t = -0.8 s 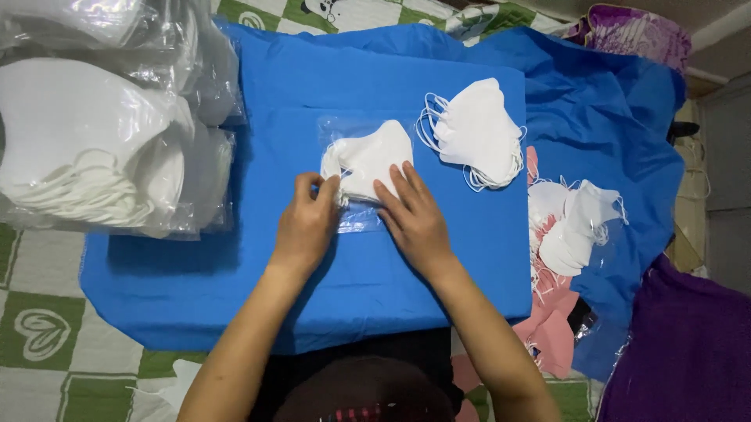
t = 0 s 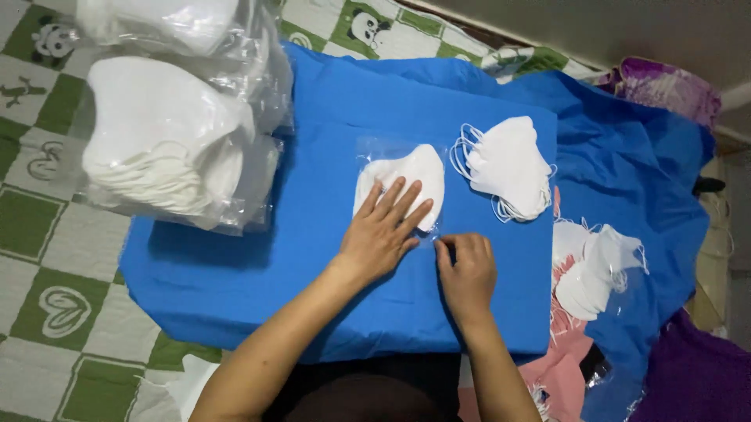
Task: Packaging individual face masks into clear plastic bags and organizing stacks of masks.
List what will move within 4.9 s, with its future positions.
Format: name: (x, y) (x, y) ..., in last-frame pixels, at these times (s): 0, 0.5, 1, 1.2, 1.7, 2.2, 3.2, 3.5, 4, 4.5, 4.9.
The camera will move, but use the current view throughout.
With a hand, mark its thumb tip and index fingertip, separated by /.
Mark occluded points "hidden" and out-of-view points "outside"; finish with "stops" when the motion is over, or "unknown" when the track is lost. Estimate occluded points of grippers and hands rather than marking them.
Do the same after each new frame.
left hand: (423, 239)/(434, 199) (419, 239)/(431, 199) (419, 241)/(430, 199) (419, 242)/(429, 200) (418, 237)/(427, 199) (408, 228)/(422, 202) (394, 245)/(396, 237) (390, 243)/(386, 238) (388, 245)/(384, 241) (376, 249)/(383, 246) (363, 239)/(363, 241)
right hand: (436, 244)/(444, 243) (441, 237)/(442, 248) (439, 240)/(438, 244) (438, 239)/(438, 245) (429, 249)/(434, 250) (425, 245)/(430, 234) (419, 254)/(418, 253) stops

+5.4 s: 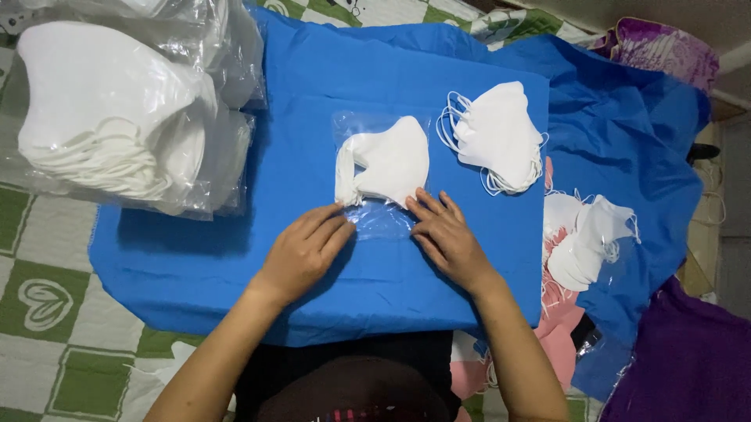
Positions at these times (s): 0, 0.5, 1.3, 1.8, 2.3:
left hand: (348, 226)/(347, 225) (345, 220)/(343, 223) (337, 191)/(334, 192) (331, 190)/(322, 187) (369, 198)/(341, 173)
right hand: (413, 233)/(411, 234) (428, 229)/(414, 219) (425, 197)/(425, 197) (421, 196)/(427, 184) (422, 199)/(427, 197)

